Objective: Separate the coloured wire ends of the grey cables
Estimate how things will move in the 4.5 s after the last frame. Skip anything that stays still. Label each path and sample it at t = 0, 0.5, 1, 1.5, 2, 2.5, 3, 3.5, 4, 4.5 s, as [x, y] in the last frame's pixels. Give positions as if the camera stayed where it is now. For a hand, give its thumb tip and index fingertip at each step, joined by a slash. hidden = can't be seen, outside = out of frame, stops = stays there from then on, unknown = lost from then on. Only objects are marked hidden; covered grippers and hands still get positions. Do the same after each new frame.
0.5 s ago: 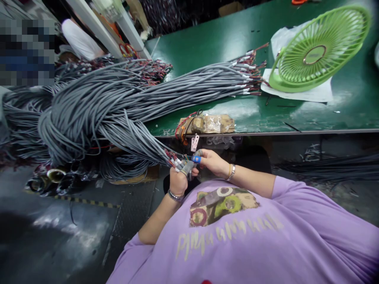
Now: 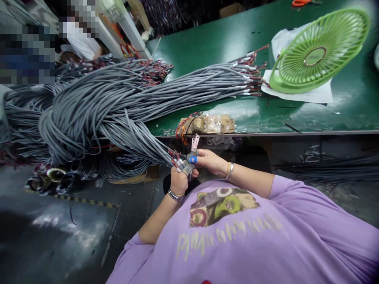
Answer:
left hand: [194, 163]/[194, 169] [191, 161]/[193, 167] [194, 158]/[195, 163] [196, 157]/[197, 163] [193, 158]/[195, 165] [193, 156]/[195, 161] [195, 162]/[197, 168] stops
right hand: [189, 160]/[193, 161] [191, 158]/[196, 160] [199, 134]/[195, 146] [195, 132]/[193, 144] [195, 136]/[193, 144] [196, 132]/[190, 143] [194, 153]/[198, 156] [196, 160]/[198, 161] [197, 158]/[199, 159] [195, 164]/[200, 162]

